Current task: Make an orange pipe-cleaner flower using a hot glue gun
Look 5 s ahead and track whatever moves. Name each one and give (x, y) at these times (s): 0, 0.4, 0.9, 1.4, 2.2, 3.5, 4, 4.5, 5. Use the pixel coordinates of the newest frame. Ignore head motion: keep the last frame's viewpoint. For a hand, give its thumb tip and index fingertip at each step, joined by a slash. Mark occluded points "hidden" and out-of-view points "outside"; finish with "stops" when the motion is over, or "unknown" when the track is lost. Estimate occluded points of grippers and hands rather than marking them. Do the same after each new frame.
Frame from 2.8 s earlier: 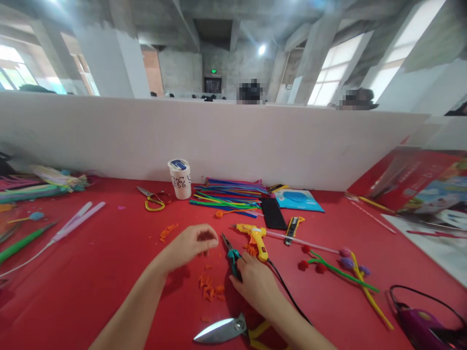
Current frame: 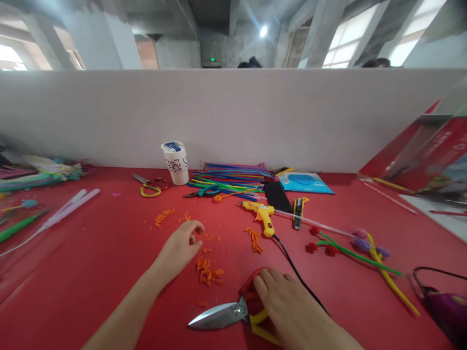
large yellow and red scissors: (242, 310) (249, 301) (243, 241) (254, 235) (254, 240) (266, 235) (271, 238) (254, 245) (249, 245)
smaller yellow and red scissors: (148, 185) (148, 185) (148, 185) (148, 185) (148, 185) (139, 190) (125, 208) (93, 248) (93, 248)
short orange pipe-cleaner piece: hidden hidden (230, 260) (239, 259) (240, 265) (250, 258) (250, 259) (238, 266) (238, 267)
left hand: (199, 241)/(203, 239) (208, 249)/(207, 255) (237, 261)/(231, 268) (240, 260)/(239, 274) (237, 263)/(235, 276) (144, 197)/(134, 200) unknown
right hand: (268, 316)/(256, 300) (292, 304)/(272, 290) (230, 257)/(244, 264) (236, 253)/(243, 264) (245, 265)/(250, 267) (253, 255)/(257, 258) (255, 258)/(258, 259) (245, 267)/(252, 266) (241, 265)/(251, 266)

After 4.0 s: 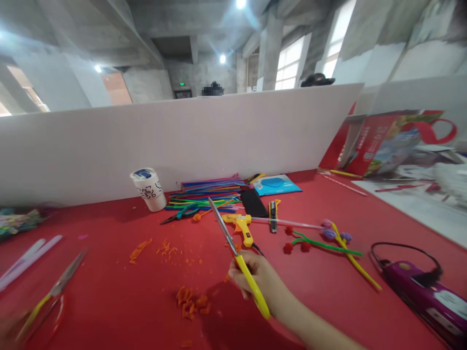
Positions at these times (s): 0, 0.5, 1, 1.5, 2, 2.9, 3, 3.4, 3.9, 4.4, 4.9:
large yellow and red scissors: (236, 254) (223, 263) (221, 266) (223, 270) (227, 280) (227, 288) (227, 288) (226, 285) (218, 274) (220, 279) (224, 249)
smaller yellow and red scissors: (89, 254) (42, 315) (42, 315) (42, 315) hidden hidden hidden hidden hidden hidden hidden
short orange pipe-cleaner piece: (228, 278) (218, 289) (219, 289) (219, 291) (185, 255) (176, 256) (177, 255) (176, 254) (165, 249) (173, 251) (213, 283)
right hand: (233, 275)/(236, 276) (225, 288)/(232, 285) (221, 287)/(230, 285) (222, 285)/(233, 285) (225, 300)/(237, 295) (222, 305)/(237, 302) (222, 305)/(239, 304) (222, 303)/(240, 303) (216, 290)/(231, 287) (218, 294)/(234, 297) (211, 271)/(217, 277)

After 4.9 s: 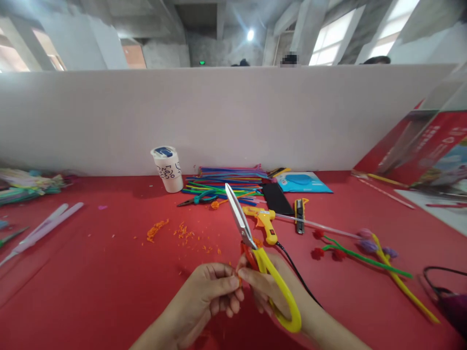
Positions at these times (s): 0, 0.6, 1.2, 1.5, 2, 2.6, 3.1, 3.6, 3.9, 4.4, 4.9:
large yellow and red scissors: (251, 244) (251, 252) (242, 276) (241, 281) (241, 280) (250, 264) (258, 254) (244, 272) stops
short orange pipe-cleaner piece: (239, 279) (240, 282) (203, 241) (200, 239) (200, 240) (218, 251) (246, 283) (206, 243) (201, 241) (200, 239) (199, 238)
left hand: (242, 279)/(242, 287) (247, 286)/(243, 290) (206, 246)/(202, 250) (204, 245)/(200, 247) (203, 247)/(199, 248) (219, 254)/(218, 260) (248, 285)/(250, 292) (210, 249)/(207, 251) (203, 244)/(202, 246) stops
right hand: (238, 266)/(240, 271) (237, 272)/(246, 281) (240, 296)/(251, 293) (237, 303)/(251, 298) (236, 299)/(250, 295) (240, 283)/(254, 294) (243, 274)/(250, 284) (242, 292)/(251, 285) (247, 294)/(251, 286) (246, 294)/(253, 290) (244, 291)/(255, 291)

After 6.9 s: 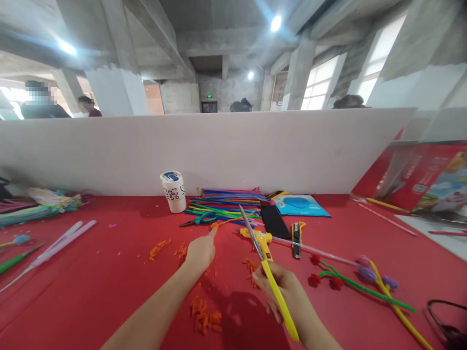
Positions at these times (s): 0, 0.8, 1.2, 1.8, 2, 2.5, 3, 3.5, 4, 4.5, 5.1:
large yellow and red scissors: (261, 257) (252, 269) (247, 273) (243, 279) (240, 274) (236, 275) (249, 273) (247, 276) (238, 294) (238, 298) (237, 297)
short orange pipe-cleaner piece: hidden hidden hidden hidden (232, 301) (230, 302) (237, 305) (234, 297) (202, 256) (199, 254) (197, 253)
left hand: (210, 245)/(214, 227) (211, 310)/(217, 313) (208, 306)/(213, 314) (213, 322)/(222, 331) (229, 303)/(229, 301) (227, 309)/(227, 293) (228, 304)/(230, 317) (234, 299)/(232, 303) (205, 259)/(203, 263) (201, 258)/(199, 260) (201, 256)/(200, 260)
right hand: (250, 272)/(262, 283) (243, 284)/(256, 292) (243, 295)/(254, 299) (241, 300)/(254, 304) (236, 301)/(244, 303) (238, 302)/(239, 302) (245, 303)/(248, 303) (246, 306)/(248, 305) (234, 310)/(247, 307) (235, 314)/(247, 311) (233, 312)/(248, 313)

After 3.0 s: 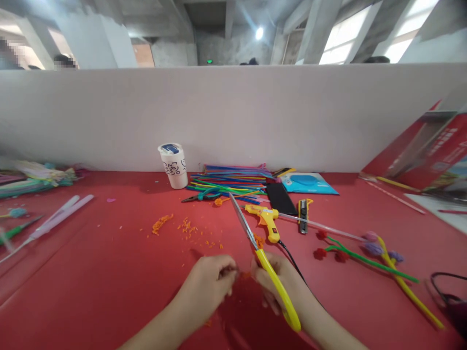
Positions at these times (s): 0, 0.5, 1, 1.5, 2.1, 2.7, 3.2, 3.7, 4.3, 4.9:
large yellow and red scissors: (256, 247) (255, 250) (245, 265) (244, 269) (244, 269) (253, 262) (258, 263) (248, 258) (243, 266) (243, 266)
short orange pipe-cleaner piece: (244, 275) (241, 269) (209, 230) (205, 229) (203, 227) (225, 248) (247, 280) (219, 239) (204, 227) (203, 227)
left hand: (235, 275)/(237, 286) (242, 271)/(240, 274) (212, 234)/(210, 237) (208, 232)/(206, 234) (208, 231)/(207, 234) (227, 252)/(224, 250) (248, 287)/(246, 284) (223, 244)/(219, 244) (208, 232)/(209, 234) (207, 232)/(207, 234)
right hand: (253, 274)/(255, 273) (254, 277)/(256, 276) (241, 280)/(253, 276) (242, 284)/(254, 281) (241, 282)/(255, 282) (245, 274)/(259, 285) (250, 281)/(258, 284) (243, 279)/(257, 279) (244, 281)/(252, 276) (247, 281)/(253, 277)

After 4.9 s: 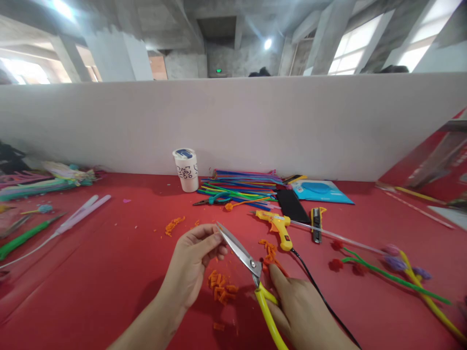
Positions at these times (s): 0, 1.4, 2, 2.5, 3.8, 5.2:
large yellow and red scissors: (256, 272) (275, 259) (260, 274) (261, 275) (277, 269) (259, 272)
short orange pipe-cleaner piece: (219, 229) (263, 283) (223, 233) (222, 236) (265, 297) (224, 232)
left hand: (223, 234)/(223, 237) (270, 284)/(264, 288) (226, 237)/(228, 242) (226, 238)/(226, 244) (270, 304)/(268, 305) (225, 236)/(224, 239)
right hand: (261, 287)/(266, 284) (261, 273)/(270, 282) (258, 290)/(270, 284) (260, 293)/(272, 288) (260, 288)/(264, 292) (258, 285)/(265, 278)

